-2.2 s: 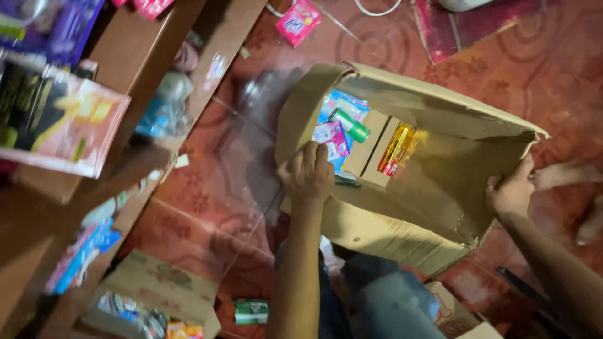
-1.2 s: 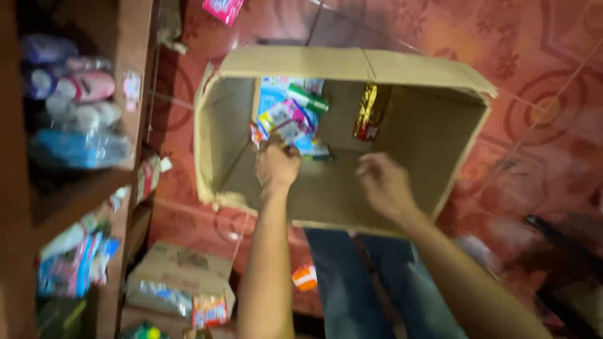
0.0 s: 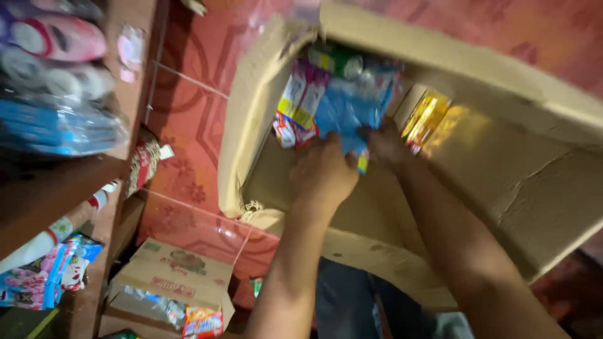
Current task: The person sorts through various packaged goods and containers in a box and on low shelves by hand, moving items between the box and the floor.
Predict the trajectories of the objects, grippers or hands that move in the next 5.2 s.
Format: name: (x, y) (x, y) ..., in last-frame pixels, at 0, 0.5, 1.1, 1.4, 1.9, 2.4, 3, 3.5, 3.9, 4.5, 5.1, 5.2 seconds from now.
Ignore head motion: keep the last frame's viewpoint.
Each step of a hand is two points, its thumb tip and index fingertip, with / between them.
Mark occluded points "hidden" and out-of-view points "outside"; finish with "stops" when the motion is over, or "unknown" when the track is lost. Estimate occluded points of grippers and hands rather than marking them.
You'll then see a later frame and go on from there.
blue Downy sachet bundle: (351, 111) (446, 208) (510, 320) (491, 304) outside hidden outside outside outside outside outside outside
left hand: (353, 157)/(336, 142) (465, 202)/(432, 167) (412, 222)/(405, 188) (408, 220)/(433, 195) (423, 228)/(412, 199) outside/(365, 338) outside outside outside outside outside outside
right hand: (362, 133)/(357, 127) (423, 226)/(429, 206) (507, 271)/(496, 166) (493, 216)/(429, 204) (496, 244)/(483, 205) outside/(581, 285) outside outside outside outside outside outside

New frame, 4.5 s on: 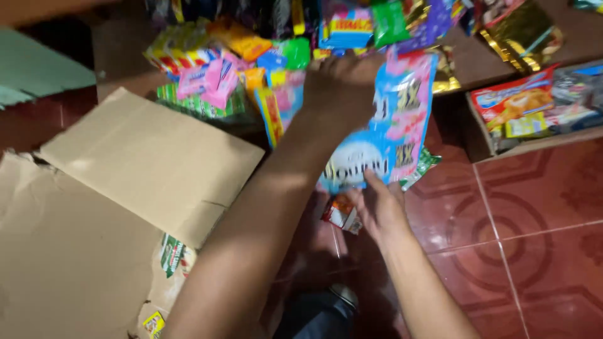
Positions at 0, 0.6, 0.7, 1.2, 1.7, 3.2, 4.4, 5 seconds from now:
blue Downy sachet bundle: (353, 122) (329, 70) (325, 73) (322, 66) (324, 77) (337, 77) (329, 76) (336, 85)
small bright green packet: (388, 23) (388, 23) (388, 23) (388, 23) (388, 23) (388, 23) (428, 85) (392, 145)
left hand: (363, 95)/(385, 55) (343, 116)/(338, 61) (341, 138)/(330, 74) (334, 123)/(320, 68) (337, 127)/(321, 69) (342, 108)/(360, 80) (359, 117)/(359, 82) (361, 119)/(373, 100)
right hand: (368, 171)/(373, 152) (346, 107)/(340, 101) (345, 108)/(342, 105) (342, 106)/(350, 77) (344, 108)/(353, 75) (372, 99)/(398, 78) (367, 106)/(406, 71) (435, 129)/(446, 129)

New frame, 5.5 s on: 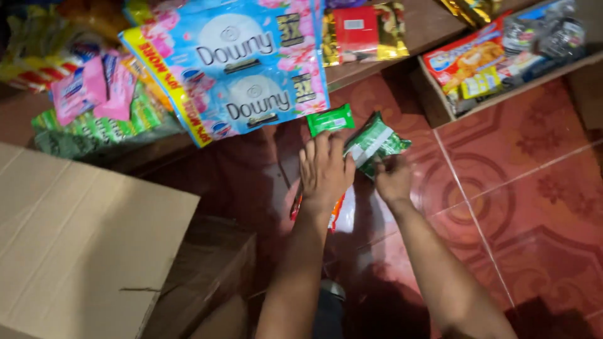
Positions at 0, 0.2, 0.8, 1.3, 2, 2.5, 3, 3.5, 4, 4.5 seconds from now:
blue Downy sachet bundle: (236, 68) (236, 68) (236, 68) (236, 68) (236, 68) (236, 68) (236, 68) (236, 68) (224, 91) (233, 93)
orange noodle packet: (316, 207) (316, 207) (328, 196) (316, 191) (331, 194) (344, 132) outside (386, 140) (383, 227) (409, 265)
green noodle packet: (375, 144) (375, 144) (373, 145) (375, 185) (378, 202) (417, 133) (443, 48) (390, 177) (402, 248) (435, 279)
left hand: (349, 154)/(340, 135) (347, 162)/(334, 142) (329, 198)/(307, 193) (314, 186)/(298, 180) (326, 197)/(320, 183) (337, 148)/(325, 126) (358, 8)/outside (357, 150)/(353, 131) (275, 131)/(269, 131) (274, 154)/(265, 153)
right hand: (378, 160)/(385, 161) (373, 169)/(380, 169) (375, 158)/(383, 162) (395, 188)/(387, 173) (382, 193)/(389, 185) (428, 135)/(428, 119) (462, 59)/(455, 45) (408, 162)/(395, 155) (393, 236)/(386, 225) (429, 273)/(422, 243)

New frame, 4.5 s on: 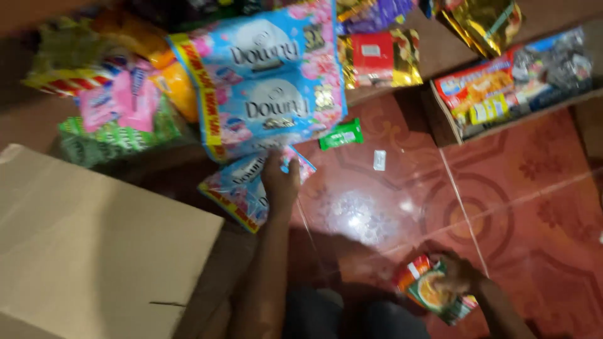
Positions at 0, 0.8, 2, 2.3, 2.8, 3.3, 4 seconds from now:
blue Downy sachet bundle: (264, 104) (287, 106) (422, 153) (542, 168) (398, 199) (404, 200) (502, 73)
orange noodle packet: (415, 275) (429, 279) stops
green noodle packet: (441, 292) (459, 272) stops
left hand: (293, 161)/(285, 159) (248, 152)/(235, 143) (340, 197)/(334, 165) (405, 204)/(404, 188) (355, 214)/(338, 210) (364, 205)/(359, 195) (374, 149)/(372, 124)
right hand: (434, 285)/(428, 255) (350, 132)/(360, 113) (560, 116)/(552, 124) outside (434, 205)/(443, 200) (431, 216)/(429, 216) (532, 148)/(538, 150)

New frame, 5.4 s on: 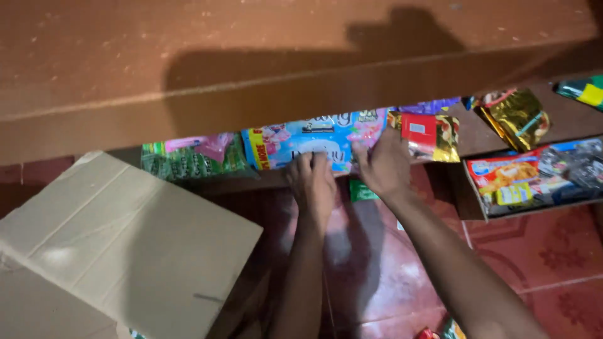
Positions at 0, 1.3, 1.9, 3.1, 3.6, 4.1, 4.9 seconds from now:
left hand: (332, 162)/(327, 153) (329, 180)/(329, 173) (378, 185)/(371, 179) outside outside outside outside
right hand: (354, 147)/(378, 131) (357, 176)/(392, 138) (402, 171)/(411, 162) unknown

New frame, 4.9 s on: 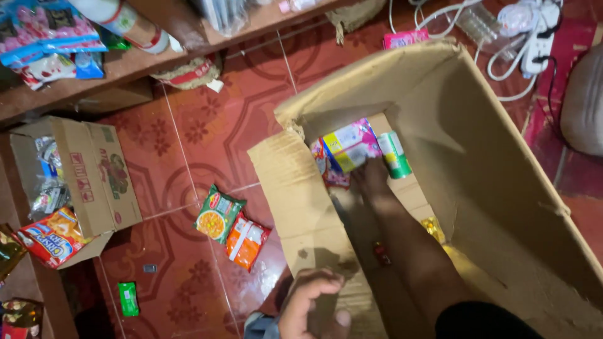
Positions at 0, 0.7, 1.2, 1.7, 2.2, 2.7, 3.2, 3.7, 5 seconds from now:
pink, white and yellow sachets: (351, 145) (366, 180) (228, 247) outside outside outside hidden hidden (15, 305)
left hand: (349, 308)/(336, 284) (353, 240)/(334, 205) (282, 198)/(265, 139) (47, 275)/(58, 222) outside (36, 333)/(25, 333) (102, 230)/(106, 227) (108, 222)/(106, 224) (45, 232)/(45, 230)
right hand: (364, 154)/(363, 154) (403, 136)/(394, 128) (382, 99)/(376, 91) (94, 182)/(89, 172) outside (30, 333)/(22, 327) outside (17, 277)/(3, 274) (38, 226)/(46, 217)

